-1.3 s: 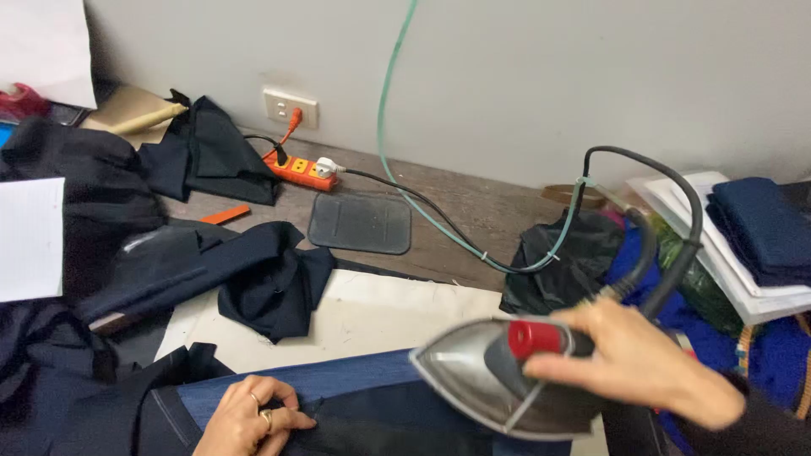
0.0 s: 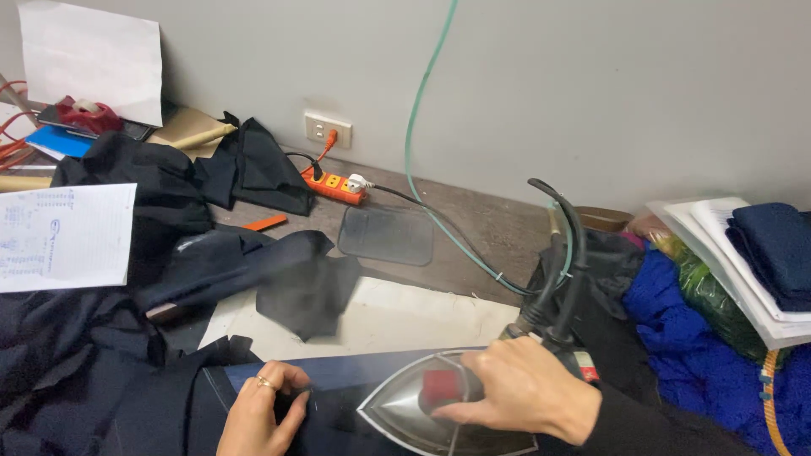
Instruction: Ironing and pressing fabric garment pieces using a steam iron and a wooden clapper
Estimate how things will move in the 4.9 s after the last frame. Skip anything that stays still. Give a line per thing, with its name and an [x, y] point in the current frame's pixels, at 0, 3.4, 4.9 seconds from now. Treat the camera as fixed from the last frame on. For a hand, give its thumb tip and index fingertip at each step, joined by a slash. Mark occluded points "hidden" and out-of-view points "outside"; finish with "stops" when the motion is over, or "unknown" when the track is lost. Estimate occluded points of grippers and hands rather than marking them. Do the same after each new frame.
steam iron with red knob: [456, 403] hidden [402, 251]
wooden clapper block: hidden [199, 245] [455, 417]
dark navy garment piece: [336, 424] [133, 399] [329, 408]
right hand: [438, 415]/[482, 379] [232, 269]/[236, 240] [451, 434]/[438, 384]

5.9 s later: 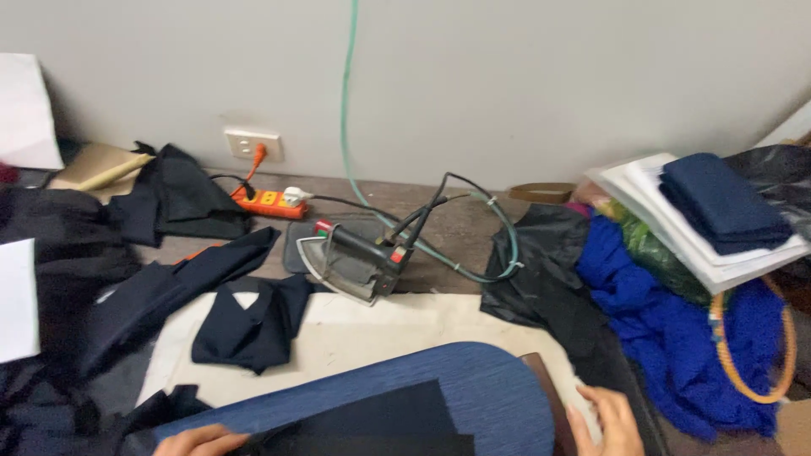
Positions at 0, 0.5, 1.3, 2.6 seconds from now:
dark navy garment piece: [361, 427] [359, 424] [367, 428] outside
left hand: [228, 450]/[247, 438] [298, 428]/[309, 420] outside/[307, 431] outside
right hand: [573, 410]/[579, 389] outside/[416, 428] [425, 447]/[430, 437] outside

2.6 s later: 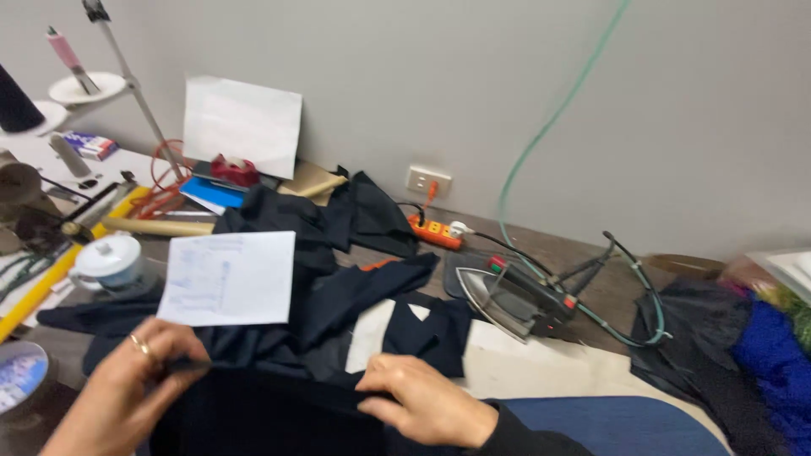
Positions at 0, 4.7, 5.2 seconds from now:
dark navy garment piece: [272, 408] hidden [426, 439]
right hand: [363, 406]/[359, 397] [608, 381]/[595, 378] [504, 278]/[509, 286]

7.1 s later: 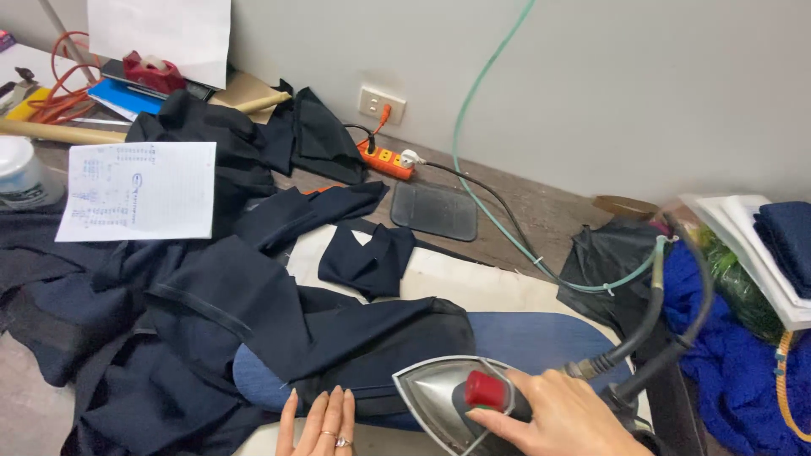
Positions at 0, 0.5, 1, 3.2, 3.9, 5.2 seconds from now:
steam iron with red knob: [475, 405] [409, 401] [404, 403] [470, 225] stops
wooden clapper block: hidden hidden hidden [620, 384] [558, 380] [624, 418]
dark navy garment piece: [361, 348] [361, 348] [351, 336] [358, 344] [358, 344] [383, 349]
left hand: [340, 417]/[352, 395] [264, 414]/[278, 390] [277, 393]/[297, 373] [352, 419]/[362, 391] [293, 407]/[305, 393] [408, 377]/[412, 347]
right hand: [474, 416]/[492, 392] [395, 427]/[443, 402] [386, 431]/[432, 397] [619, 387]/[628, 363] [551, 407]/[558, 347] [640, 407]/[653, 414]

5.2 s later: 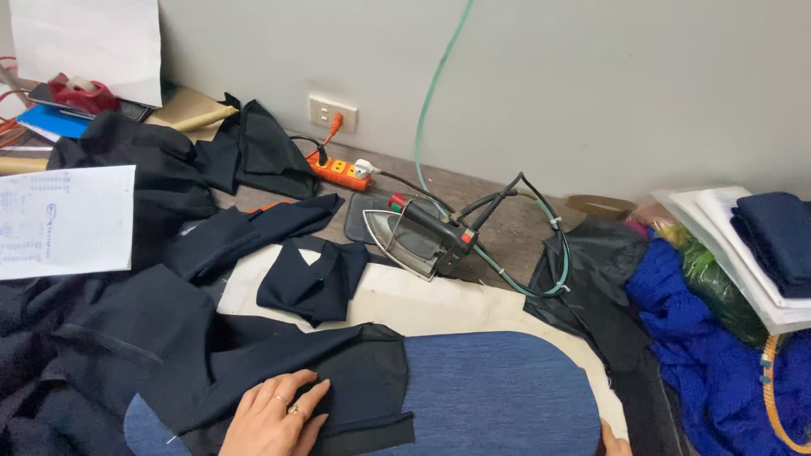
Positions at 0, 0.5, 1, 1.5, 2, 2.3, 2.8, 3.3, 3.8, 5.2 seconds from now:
wooden clapper block: [599, 431] outside stops
left hand: [324, 415]/[327, 381] [325, 412]/[312, 362] [307, 428]/[299, 404] outside/[306, 421] [298, 451]/[306, 447] [269, 449]/[282, 426] [233, 440]/[257, 428] [246, 404]/[249, 402] [246, 415]/[266, 400] [259, 439]/[262, 408]
right hand: [614, 418]/[630, 425] [461, 392]/[455, 375] [366, 400]/[370, 343] [390, 436]/[377, 429] [369, 437]/[353, 424] outside/[365, 435] outside/[361, 418] [368, 424]/[360, 380] [373, 402]/[359, 370] [368, 425]/[375, 377]

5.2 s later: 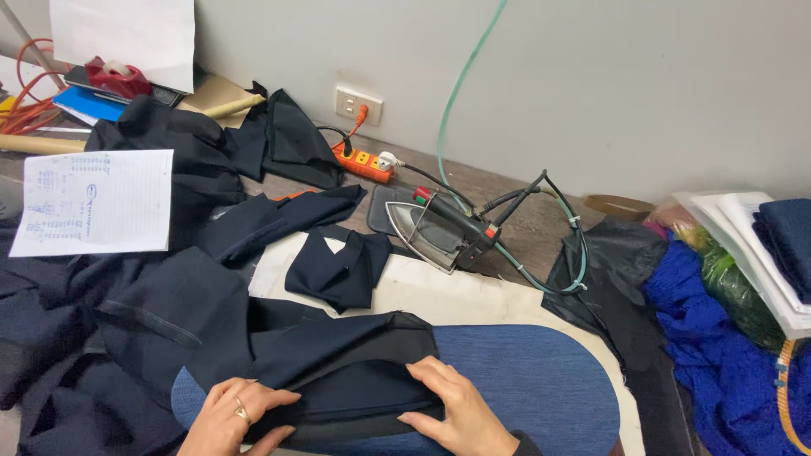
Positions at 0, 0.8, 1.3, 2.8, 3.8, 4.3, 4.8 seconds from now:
dark navy garment piece: [348, 377] [332, 364] [233, 344] [413, 383] [417, 373] [421, 373] [418, 385]
left hand: [290, 426]/[294, 396] [250, 392]/[265, 370] [127, 329]/[142, 316] [359, 358]/[352, 347] [381, 375]/[399, 358] [387, 369]/[381, 362] [375, 376]/[360, 370]
right hand: [400, 417]/[406, 370] [425, 389]/[407, 377] [349, 322]/[326, 311] [515, 387]/[511, 385] [454, 402]/[451, 367] [455, 385]/[453, 371] [467, 385]/[478, 387]

